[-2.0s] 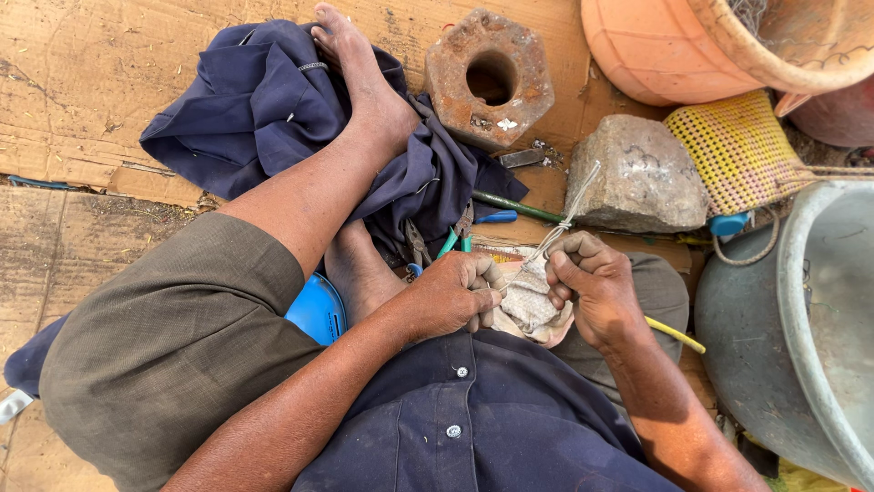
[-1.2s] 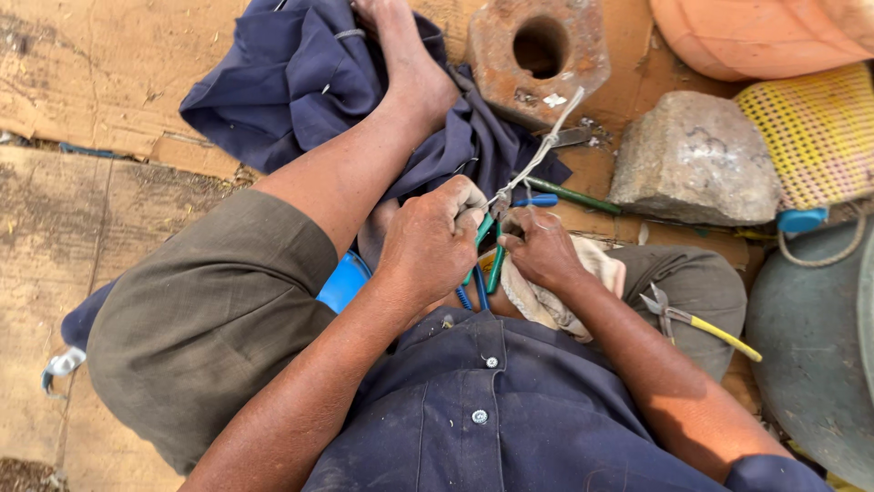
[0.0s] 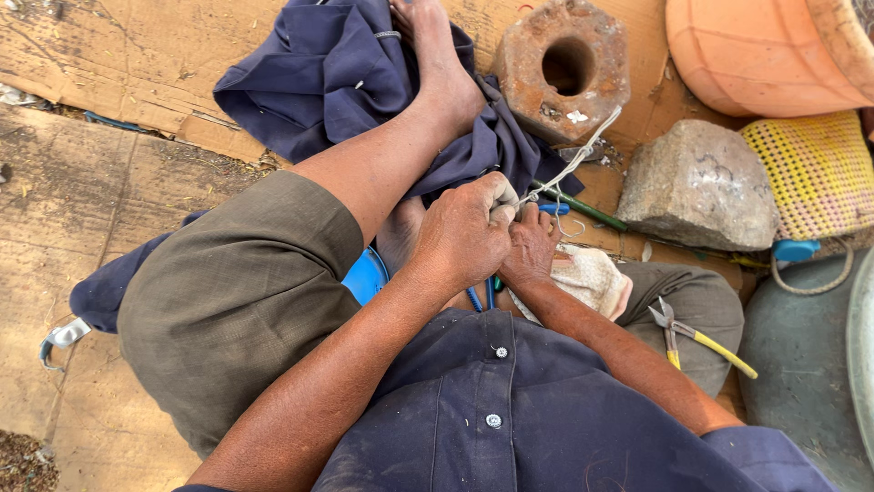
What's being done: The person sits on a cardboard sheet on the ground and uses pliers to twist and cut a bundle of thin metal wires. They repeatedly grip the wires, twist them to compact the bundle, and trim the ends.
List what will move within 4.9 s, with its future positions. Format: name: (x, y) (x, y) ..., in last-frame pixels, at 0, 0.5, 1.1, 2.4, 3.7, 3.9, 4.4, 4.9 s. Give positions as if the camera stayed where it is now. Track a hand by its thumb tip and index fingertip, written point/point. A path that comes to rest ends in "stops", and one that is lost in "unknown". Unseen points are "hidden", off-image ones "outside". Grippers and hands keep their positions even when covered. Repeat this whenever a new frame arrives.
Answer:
twisted metal wire bundle: (569, 165) (579, 175) (603, 179) (619, 186) (615, 224) stops
left hand: (511, 209)/(509, 209) (516, 217)/(517, 217) (529, 215)/(538, 222) (536, 213)/(540, 226) (542, 230)/(543, 240) (543, 232)/(545, 240) (535, 231)/(537, 238) (542, 226)/(544, 241)
right hand: (485, 236)/(502, 226) (485, 242)/(502, 222) (487, 245)/(499, 228) (675, 213)/(665, 215) (669, 224)/(663, 221) (670, 227)/(663, 223) (669, 228)/(660, 224) (593, 244)/(595, 207)

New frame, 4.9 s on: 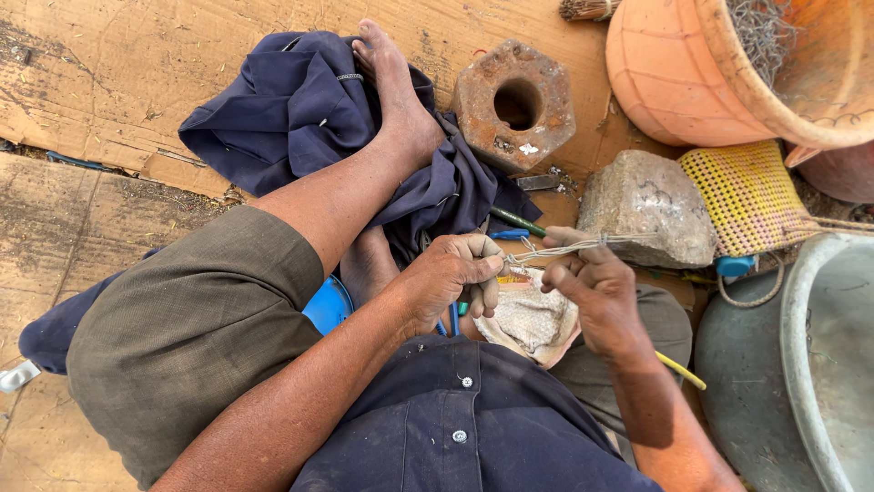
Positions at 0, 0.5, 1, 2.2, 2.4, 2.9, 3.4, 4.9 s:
twisted metal wire bundle: (567, 249) (559, 244) (549, 233) (547, 243) (552, 247) (549, 252) (555, 270) (551, 277)
yellow-handled cutting pliers: (676, 368) (676, 368) (676, 368) (629, 367) (634, 374) (634, 358) (614, 319) (604, 316)
left hand: (500, 256)/(503, 270) (501, 267)/(511, 260) (517, 277)/(515, 284) (518, 282)/(524, 285) (520, 290)/(525, 288) (519, 298)/(513, 294) (521, 305)/(530, 286) (512, 310)/(535, 275)
right hand: (550, 271)/(551, 236) (531, 275)/(528, 276) (532, 274)/(529, 275) (624, 408)/(657, 383) (633, 407)/(660, 375) (616, 381)/(618, 354) (584, 344)/(592, 323) (574, 347)/(584, 321)

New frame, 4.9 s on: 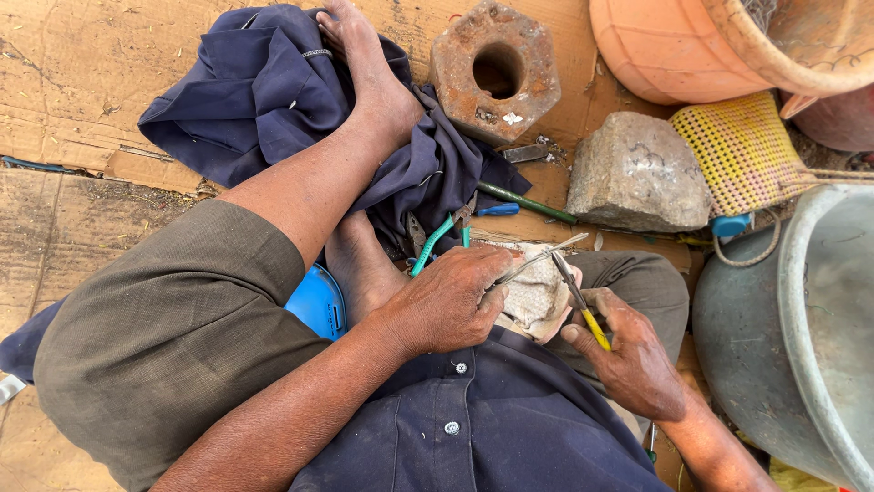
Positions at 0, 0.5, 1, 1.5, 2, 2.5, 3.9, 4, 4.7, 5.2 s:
twisted metal wire bundle: (535, 258) (530, 259) (516, 268) (488, 260) (497, 236) (501, 237) (512, 258) (512, 259) (491, 241) (469, 226)
yellow-handled cutting pliers: (580, 303) (572, 302) (559, 304) (541, 308) (581, 306) (642, 335) stops
left hand: (496, 295)/(519, 257) (497, 296)/(514, 256) (492, 295)/(491, 279) (484, 283)/(486, 269) (478, 263)/(473, 259) (477, 265)/(473, 259) (500, 265)/(516, 268) (499, 263)/(516, 266) (490, 238)/(497, 252) (466, 216)/(480, 211)
right hand: (563, 328)/(573, 301) (556, 327)/(567, 312) (545, 329)/(552, 313) (527, 334)/(536, 337) (566, 329)/(578, 332) (585, 314)/(600, 281) unknown

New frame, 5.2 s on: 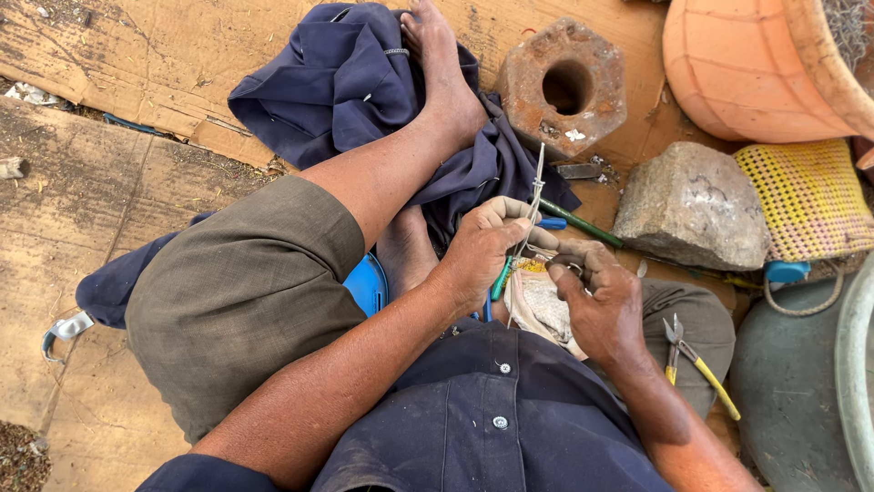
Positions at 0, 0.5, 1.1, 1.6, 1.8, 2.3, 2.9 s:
twisted metal wire bundle: (527, 232) (517, 222) (511, 233) (520, 236) (523, 235) (518, 228) (568, 238)
left hand: (527, 222)/(540, 219) (511, 211)/(523, 197) (489, 180)/(507, 178) (500, 183)/(520, 186) (509, 201)/(520, 184) (483, 172)/(488, 158) (446, 151)/(451, 148)
right hand: (554, 271)/(557, 246) (542, 267)/(528, 260) (529, 265)/(515, 269) (541, 274)/(521, 283) (546, 274)/(525, 285) (548, 281)/(527, 293) (591, 293)/(568, 297)

